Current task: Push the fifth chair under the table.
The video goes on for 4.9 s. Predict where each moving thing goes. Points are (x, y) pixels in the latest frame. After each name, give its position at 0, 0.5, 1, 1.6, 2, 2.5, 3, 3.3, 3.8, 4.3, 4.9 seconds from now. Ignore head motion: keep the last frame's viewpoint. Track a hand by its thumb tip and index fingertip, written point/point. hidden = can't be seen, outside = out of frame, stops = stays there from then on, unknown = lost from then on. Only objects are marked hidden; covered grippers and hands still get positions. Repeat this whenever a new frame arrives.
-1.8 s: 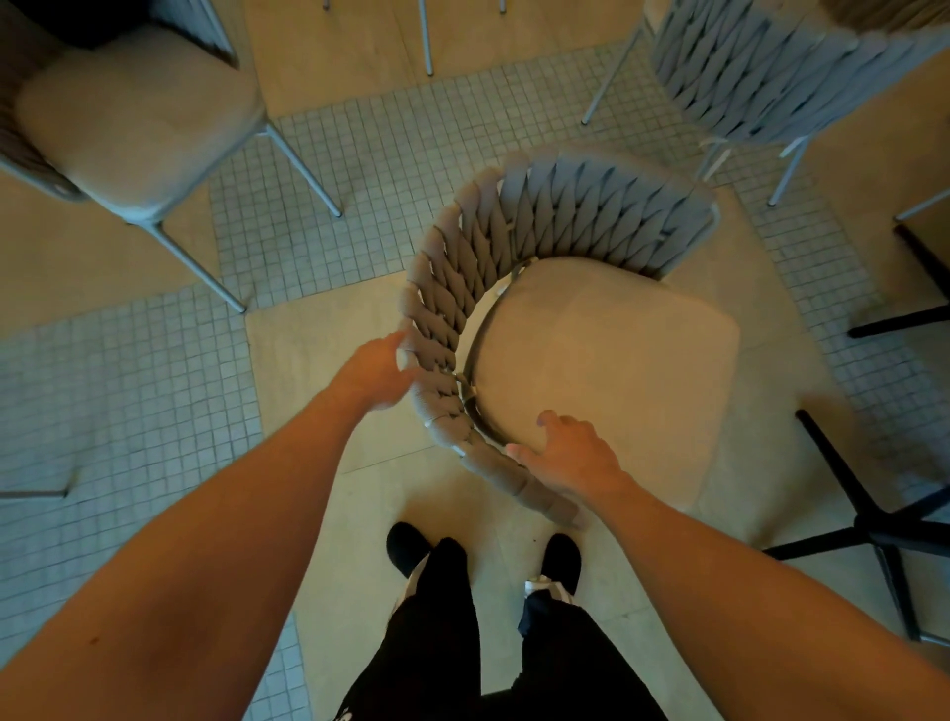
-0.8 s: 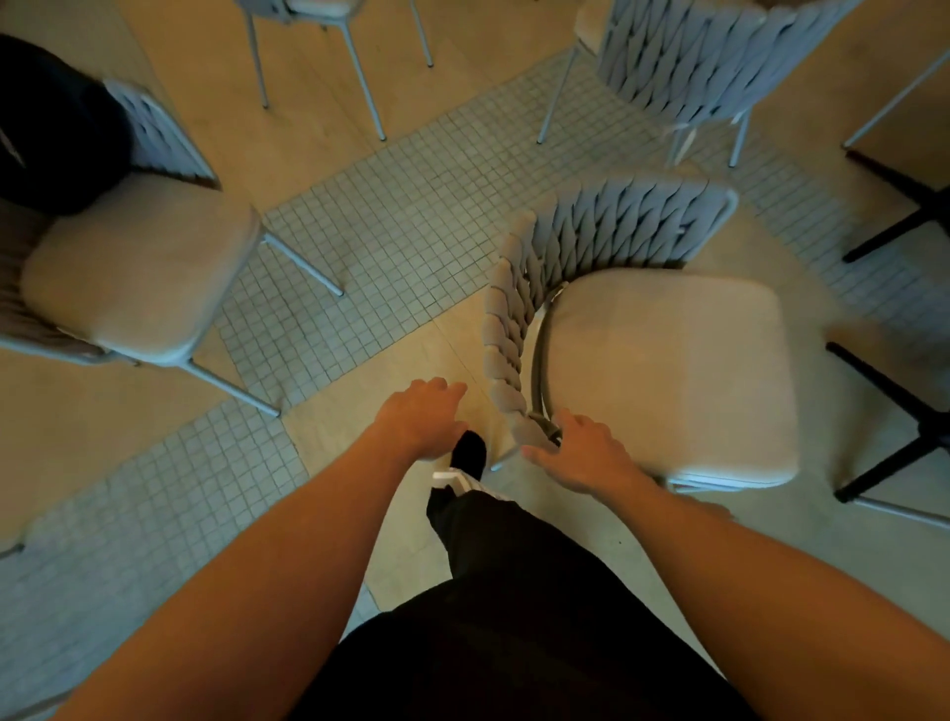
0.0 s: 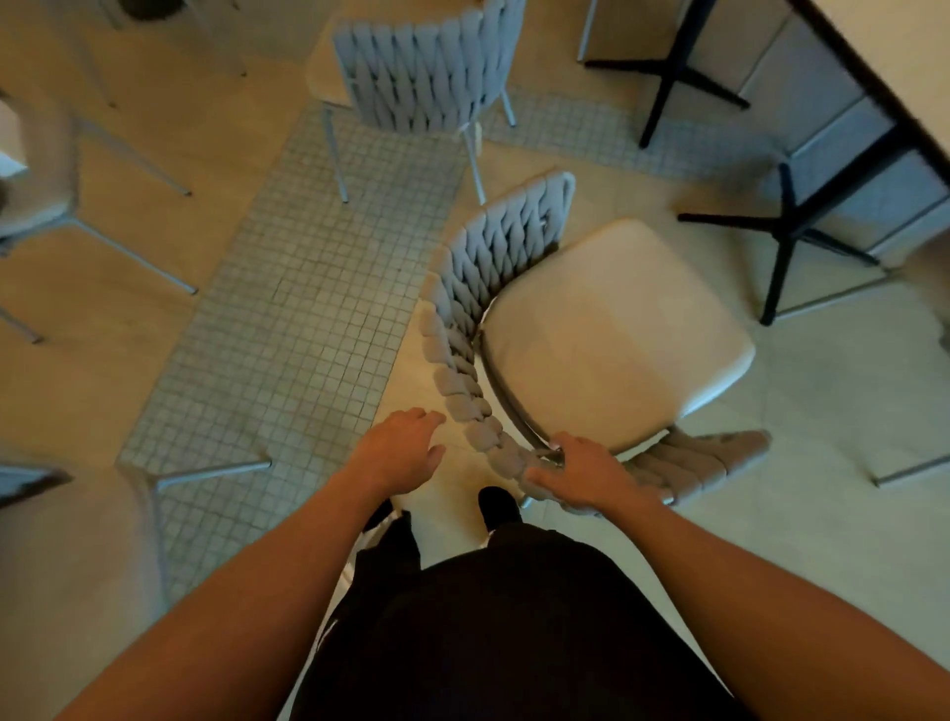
gray woven-back chair with beige seat: (586, 349) (586, 349) (576, 353) (581, 350) (613, 327) (654, 287) (691, 245) (702, 236) (705, 238) (715, 224) (677, 283)
left hand: (445, 443)/(443, 412) (413, 388)/(432, 364) (446, 392)/(467, 346) (447, 349)/(466, 350) (491, 314)/(508, 315) (551, 255)/(562, 257) (603, 192)/(611, 197) (618, 186)/(625, 189) (617, 190)/(635, 196) (636, 166)/(645, 164) (588, 101)/(577, 92)
right hand: (522, 470)/(550, 450) (482, 445)/(518, 439) (483, 431)/(523, 431) (479, 428)/(517, 438) (522, 390)/(555, 400) (582, 325)/(611, 340) (630, 261)/(655, 281) (647, 247)/(669, 265) (650, 252)/(672, 267) (680, 224)/(692, 236) (631, 154)/(658, 146)

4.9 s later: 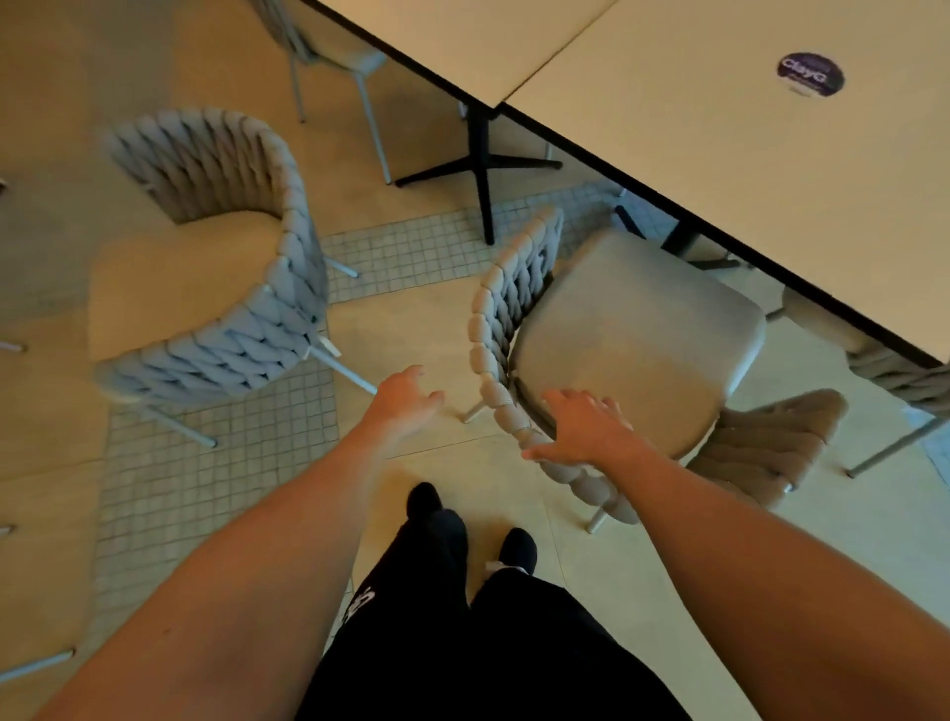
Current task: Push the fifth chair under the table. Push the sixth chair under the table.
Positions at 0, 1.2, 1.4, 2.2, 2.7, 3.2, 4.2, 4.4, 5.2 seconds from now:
gray woven-back chair with beige seat: (208, 275) (208, 275) (208, 270) (226, 278) (227, 282) (225, 278) (230, 285) (226, 284) (185, 289)
left hand: (443, 391)/(424, 366) (154, 316)/(173, 344) (159, 313)/(181, 344) (208, 334)/(205, 358) (109, 351)/(93, 372) (75, 340)/(40, 354) (255, 289)/(266, 319) (247, 293)/(255, 320) (99, 360)/(74, 385)
right hand: (524, 451)/(542, 405) (257, 278)/(260, 245) (256, 254)/(257, 228) (291, 247)/(279, 236) (232, 319)/(256, 296) (207, 321)/(217, 306) (307, 200)/(289, 193) (304, 204)/(292, 194) (219, 317)/(235, 295)

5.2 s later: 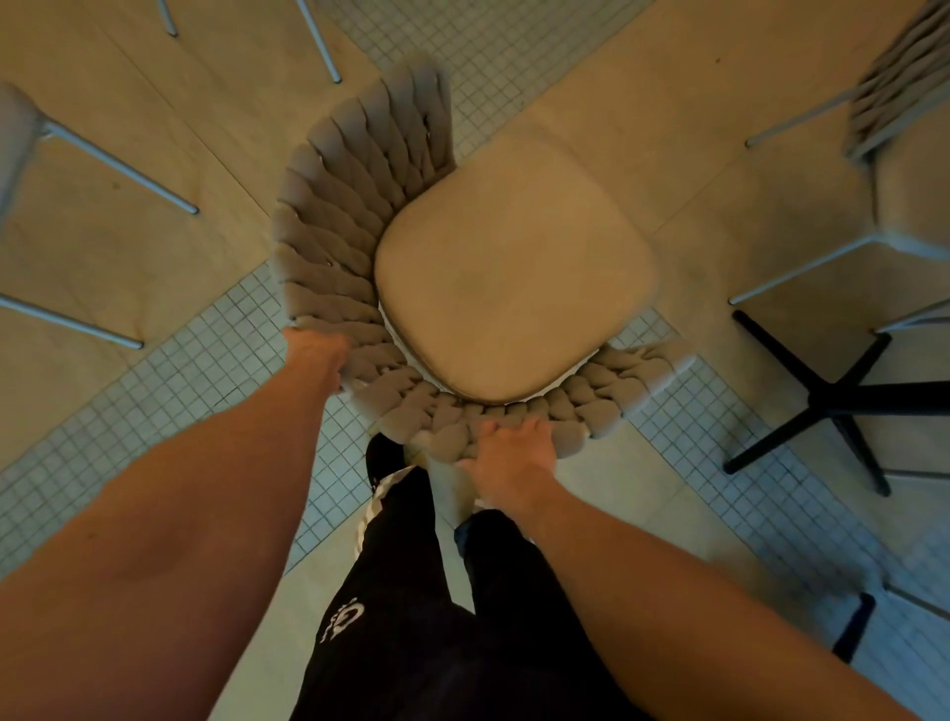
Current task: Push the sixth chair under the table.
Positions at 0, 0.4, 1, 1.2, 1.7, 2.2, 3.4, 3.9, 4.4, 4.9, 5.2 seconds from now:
gray woven-back chair with beige seat: (475, 282) (475, 277) (477, 283) (487, 295) (507, 312) (509, 314) (510, 315) (510, 315) (510, 315) (503, 309) (509, 306)
left hand: (339, 347)/(302, 331) (354, 350)/(311, 341) (348, 363)/(318, 351) (341, 339)/(310, 323) (348, 292)/(323, 257) (354, 300)/(325, 269) (400, 266)/(427, 227) (358, 292)/(403, 260) (290, 248)/(374, 221) (320, 226)/(380, 229) (364, 209)/(365, 224)
right hand: (461, 457)/(498, 428) (530, 465)/(538, 402) (598, 441)/(601, 390) (568, 478)/(587, 430) (491, 514)/(529, 479) (502, 518)/(538, 479) (379, 355)/(453, 378) (312, 355)/(396, 392) (272, 321)/(346, 365) (303, 305)/(362, 337) (317, 337)/(364, 341)

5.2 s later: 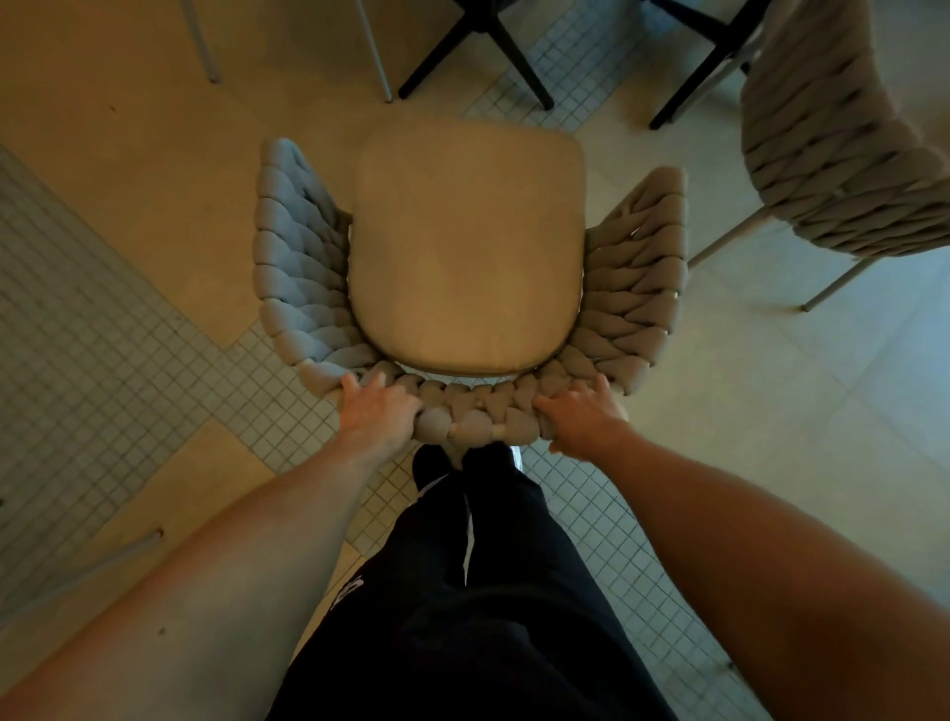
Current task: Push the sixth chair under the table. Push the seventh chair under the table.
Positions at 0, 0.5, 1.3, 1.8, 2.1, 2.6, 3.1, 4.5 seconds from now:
gray woven-back chair with beige seat: (468, 279) (479, 220) (484, 105) (491, 98) (494, 100) (496, 89) (493, 181) (493, 181)
left hand: (406, 417)/(417, 419) (412, 331)/(424, 332) (425, 168)/(430, 170) (437, 166)/(440, 166) (442, 166)/(445, 167) (438, 110)/(426, 104) (402, 76)/(380, 73) outside
right hand: (547, 445)/(538, 404) (555, 358)/(550, 326) (557, 197)/(551, 175) (574, 188)/(563, 170) (579, 185)/(566, 168) (542, 136)/(548, 119) (497, 93)/(511, 72) outside

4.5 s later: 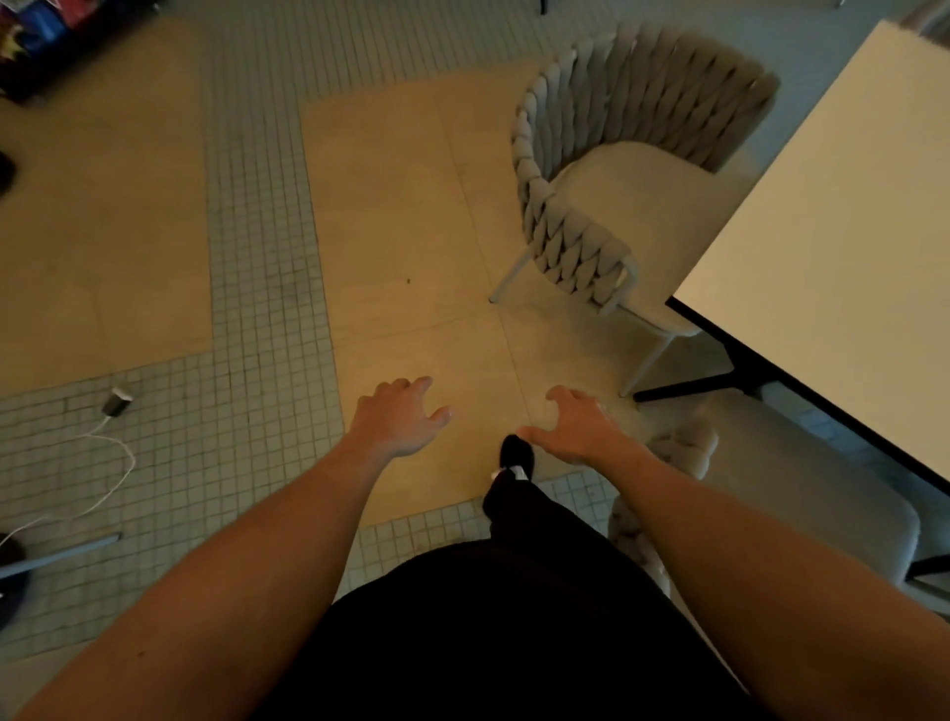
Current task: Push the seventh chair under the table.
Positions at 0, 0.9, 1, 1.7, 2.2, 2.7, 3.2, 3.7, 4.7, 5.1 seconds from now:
gray woven-back chair with beige seat: (638, 201) (638, 201) (638, 201) (638, 201) (638, 201) (638, 201) (625, 200) (622, 203) (632, 222) (632, 222)
left hand: (453, 406)/(428, 376) (420, 163)/(402, 145) (413, 143)/(398, 124) (505, 70)/(517, 53) (562, 60)/(591, 54) (574, 58)/(611, 70) (553, 60)/(595, 81) (573, 58)/(570, 62) (582, 80)/(581, 94) (583, 80)/(583, 90)
right hand: (518, 429)/(549, 397) (474, 184)/(508, 177) (464, 164)/(499, 160) (519, 98)/(556, 119) (549, 94)/(581, 131) (552, 75)/(565, 123) (527, 88)/(539, 126) (519, 97)/(527, 134) (531, 116)/(541, 148) (531, 116)/(541, 146)

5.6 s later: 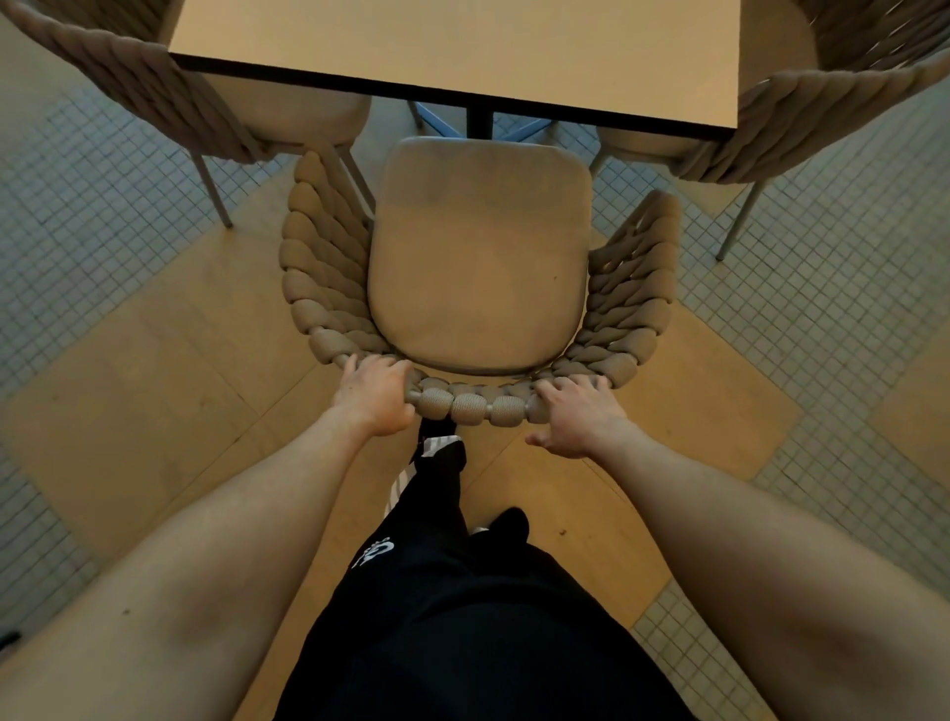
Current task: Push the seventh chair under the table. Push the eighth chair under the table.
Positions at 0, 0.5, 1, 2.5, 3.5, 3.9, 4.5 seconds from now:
gray woven-back chair with beige seat: (478, 279) (506, 247) (506, 247) (506, 247) hidden hidden hidden
left hand: (409, 401)/(408, 364) (391, 417)/(368, 370) (270, 413)/(235, 374) outside outside outside outside
right hand: (522, 433)/(538, 385) (476, 444)/(489, 387) (348, 416)/(362, 350) (2, 219)/(27, 170) outside outside outside

